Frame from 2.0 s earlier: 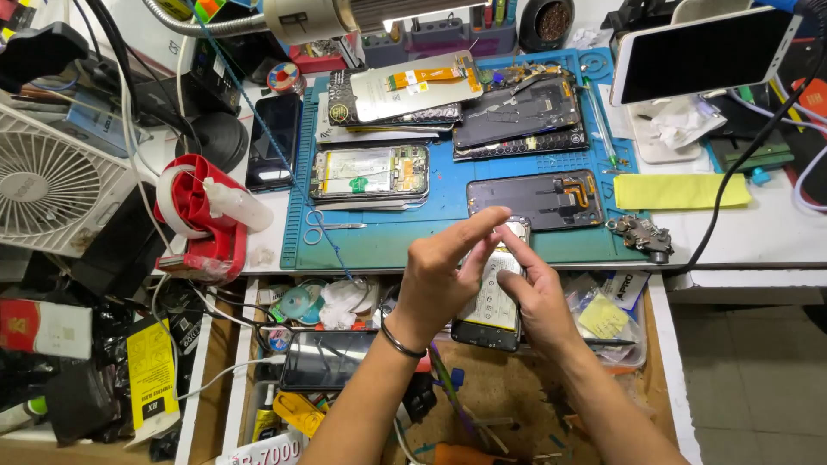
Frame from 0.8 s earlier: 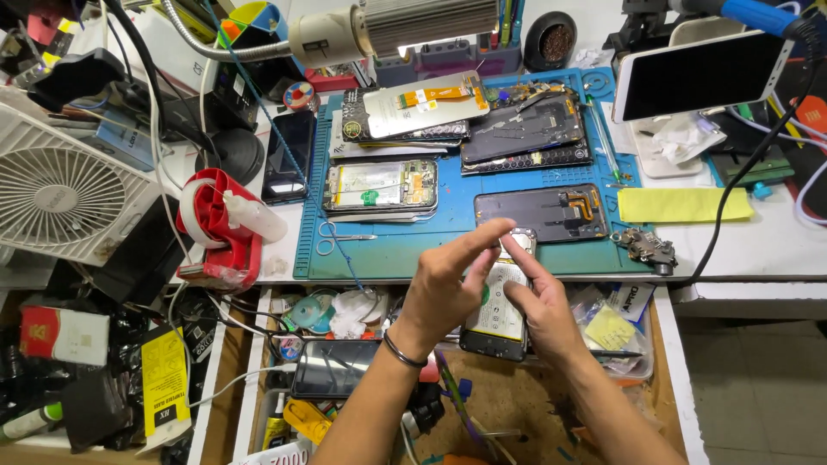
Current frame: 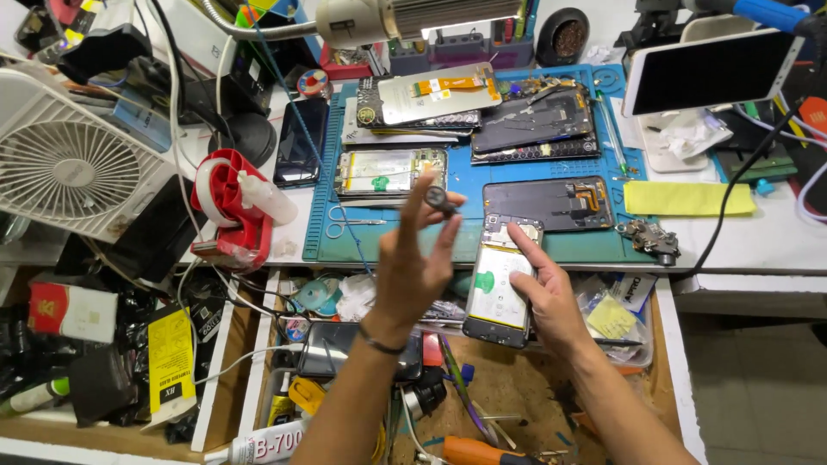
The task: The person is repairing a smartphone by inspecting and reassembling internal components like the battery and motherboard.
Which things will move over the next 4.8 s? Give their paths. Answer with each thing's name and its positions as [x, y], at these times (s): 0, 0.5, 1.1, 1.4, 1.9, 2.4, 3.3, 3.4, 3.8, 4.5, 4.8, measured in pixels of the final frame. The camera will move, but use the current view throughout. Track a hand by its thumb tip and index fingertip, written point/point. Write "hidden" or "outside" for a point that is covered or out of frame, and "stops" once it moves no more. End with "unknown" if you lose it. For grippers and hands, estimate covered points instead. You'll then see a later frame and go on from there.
opened smartphone with exposed battery: [503, 282] [493, 296] [486, 299] [505, 275] [532, 274] [527, 267] [547, 267] [542, 268] [544, 268] [552, 266] [560, 266]
black precision screwdriver: [441, 201] [412, 226] [392, 243] stops
white charging cable: [240, 359] [240, 359] [240, 359] [240, 359] [240, 359] [240, 359] [240, 359] [230, 367] [226, 366] [111, 363] [263, 353]
left hand: [460, 219]/[435, 171] [417, 249]/[415, 224] [482, 310]/[485, 261] [489, 306]/[494, 268] [513, 344]/[521, 303] [500, 328]/[509, 319] [206, 357]/[189, 340] [197, 357]/[205, 357] [199, 355]/[201, 354] [99, 340]/[106, 332] [289, 354]/[291, 334]
right hand: [512, 280]/[514, 225] [503, 293]/[552, 221] [496, 296]/[541, 224] [503, 285]/[527, 233] [512, 288]/[541, 222] [500, 295]/[538, 278] [528, 286]/[541, 225] [524, 286]/[525, 256] [527, 283]/[526, 258] [534, 283]/[541, 227] [562, 280]/[536, 256]

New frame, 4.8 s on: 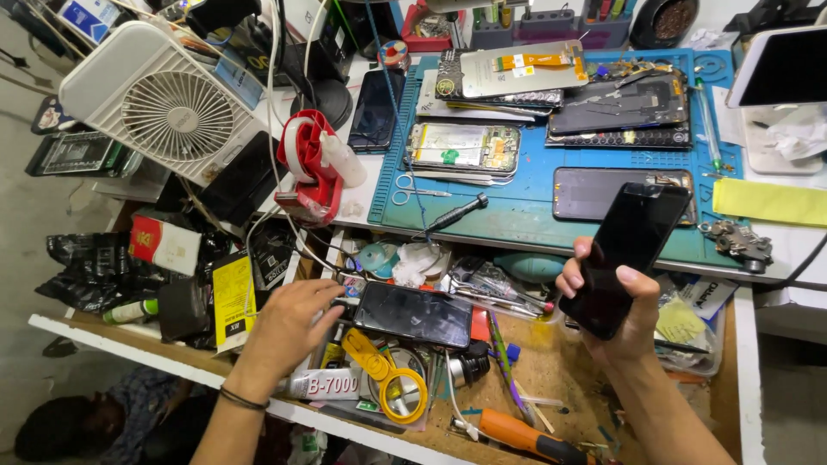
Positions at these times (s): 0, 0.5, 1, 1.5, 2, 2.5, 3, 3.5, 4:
opened smartphone with exposed battery: [624, 258] [588, 257] [556, 255] [565, 260] [563, 262] [562, 263] [563, 265] [563, 270] [563, 275]
white charging cable: [320, 307] [290, 309] stops
left hand: [342, 312]/[345, 294] [553, 341]/[546, 266] [530, 277]/[544, 260] [536, 282]/[555, 261] [535, 290]/[551, 270] [535, 290]/[551, 271] [533, 292]/[548, 274] [532, 295]/[546, 282] [531, 291]/[549, 273]
right hand: [624, 272]/[598, 247] [590, 266]/[593, 264] [572, 260]/[569, 227] [562, 265]/[532, 248] [564, 266]/[536, 246] [562, 265]/[533, 249] [561, 268]/[534, 249] [599, 260]/[544, 243] [603, 254]/[541, 242]

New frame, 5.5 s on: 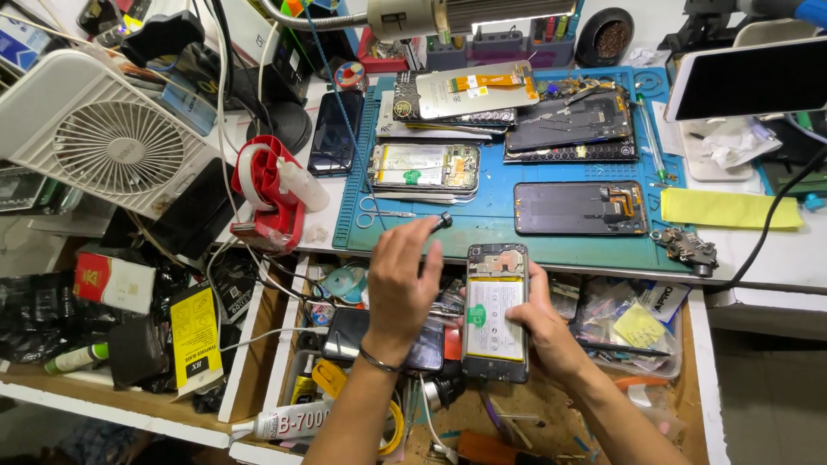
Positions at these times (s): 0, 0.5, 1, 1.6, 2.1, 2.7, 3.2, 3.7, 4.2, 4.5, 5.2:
opened smartphone with exposed battery: [496, 313] [507, 295] stops
black precision screwdriver: [433, 229] [413, 205] [485, 248] [499, 246] [502, 246] [506, 245] [510, 250] [516, 249] [411, 241] [419, 253] [424, 224]
left hand: [440, 245]/[433, 219] [426, 212]/[422, 195] [488, 265]/[481, 228] [503, 263]/[501, 234] [510, 244]/[491, 245] [511, 254]/[499, 234] [505, 269]/[513, 216] [498, 257]/[521, 227] [421, 237]/[405, 243] [414, 254]/[420, 238] [405, 234]/[424, 210]
right hand: [509, 309]/[508, 261] [507, 302]/[484, 279] [509, 294]/[507, 302] [507, 293]/[508, 301] [508, 296]/[508, 303] [508, 302]/[498, 301] [510, 300]/[501, 298] stops

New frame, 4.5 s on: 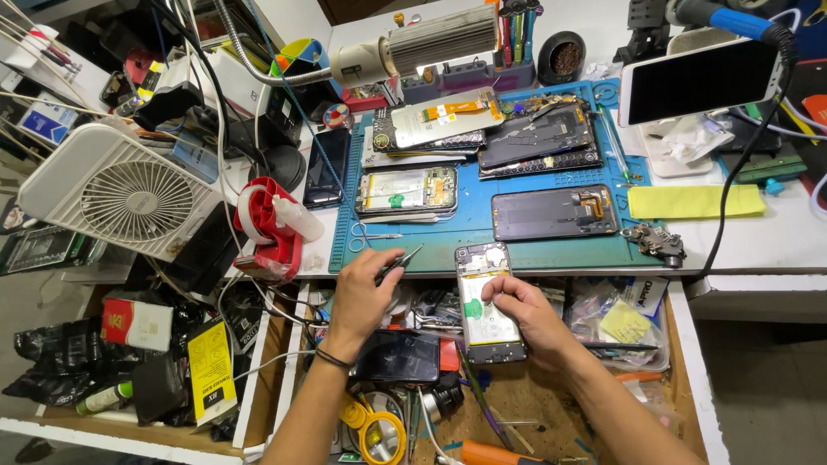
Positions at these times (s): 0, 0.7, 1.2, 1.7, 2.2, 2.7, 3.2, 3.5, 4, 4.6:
black precision screwdriver: [394, 266] [394, 240] [410, 248] stops
left hand: [400, 269]/[404, 255] [390, 252]/[406, 229] [454, 266]/[460, 262] [484, 283]/[484, 277] [474, 268]/[484, 271] [466, 279]/[473, 270] [474, 271]/[483, 267] [486, 281]/[495, 275] [477, 271]/[490, 269] [476, 269]/[485, 257]
right hand: [492, 300]/[483, 299] [493, 300]/[484, 299] [489, 304]/[480, 307] [486, 304]/[480, 307] [487, 306]/[480, 307] [490, 303]/[493, 288] [488, 305]/[512, 239] [494, 303]/[516, 239] [493, 303]/[505, 244] [494, 302]/[497, 245]

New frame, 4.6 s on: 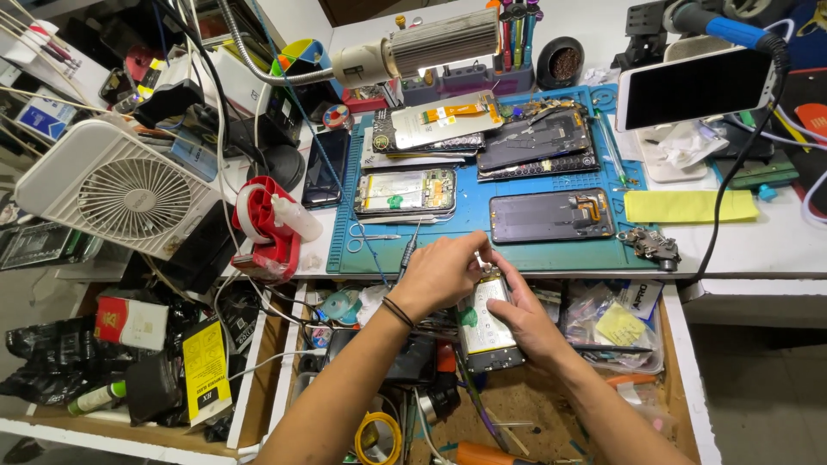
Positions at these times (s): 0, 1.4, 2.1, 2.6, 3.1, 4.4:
opened smartphone with exposed battery: [487, 314] [497, 293] [486, 289] [485, 289] [482, 297] [498, 290]
white charging cable: [261, 364] [261, 364] [261, 364] [261, 364] [261, 364] [275, 321]
small silver metal bracket: [482, 262] [445, 258] stops
left hand: [473, 271]/[482, 258] [465, 270]/[467, 270] [465, 280]/[479, 268] [461, 277]/[480, 273] [460, 288]/[472, 278] [325, 360]/[331, 343]
right hand: [491, 303]/[493, 247] [508, 290]/[544, 227] [496, 280]/[528, 232] [495, 284]/[524, 236] [495, 292]/[480, 272] [500, 293]/[503, 267]

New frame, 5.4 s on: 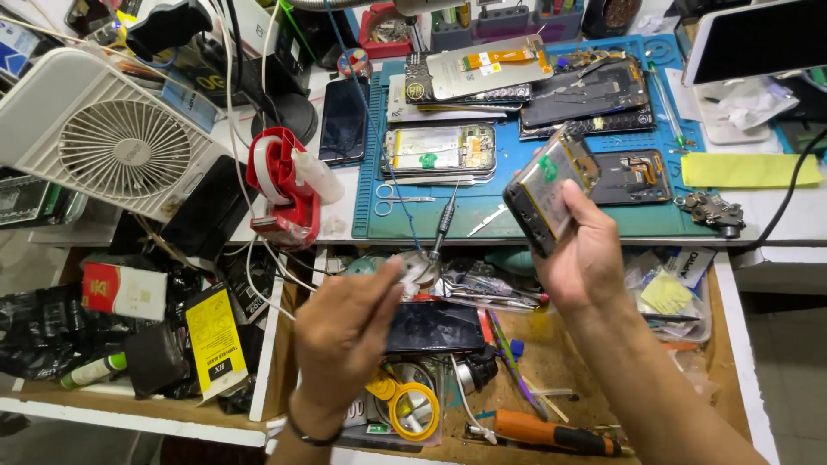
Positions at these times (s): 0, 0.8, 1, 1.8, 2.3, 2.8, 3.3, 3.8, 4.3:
opened smartphone with exposed battery: [552, 190] [520, 202] [521, 201] [524, 201] [557, 200] [529, 209] [539, 204] [563, 204] [582, 216]
white charging cable: [274, 305] [309, 322] [309, 319] [310, 312] [301, 319] [309, 313] [310, 311] [325, 312] [324, 312]
left hand: [399, 294]/[397, 267] [488, 260]/[484, 253] [488, 255]/[485, 254] [494, 255]/[486, 244] [420, 257]/[423, 245] [480, 274]/[478, 254] [488, 272]/[487, 253] [503, 281]/[498, 273] [515, 287]/[509, 298]
right hand: [569, 186]/[554, 173] [538, 187]/[528, 192] [537, 189]/[525, 195] [540, 190]/[529, 192] [566, 204]/[581, 182] [546, 203]/[528, 190] [556, 202]/[551, 190] [569, 209]/[579, 181] [585, 223]/[598, 185]

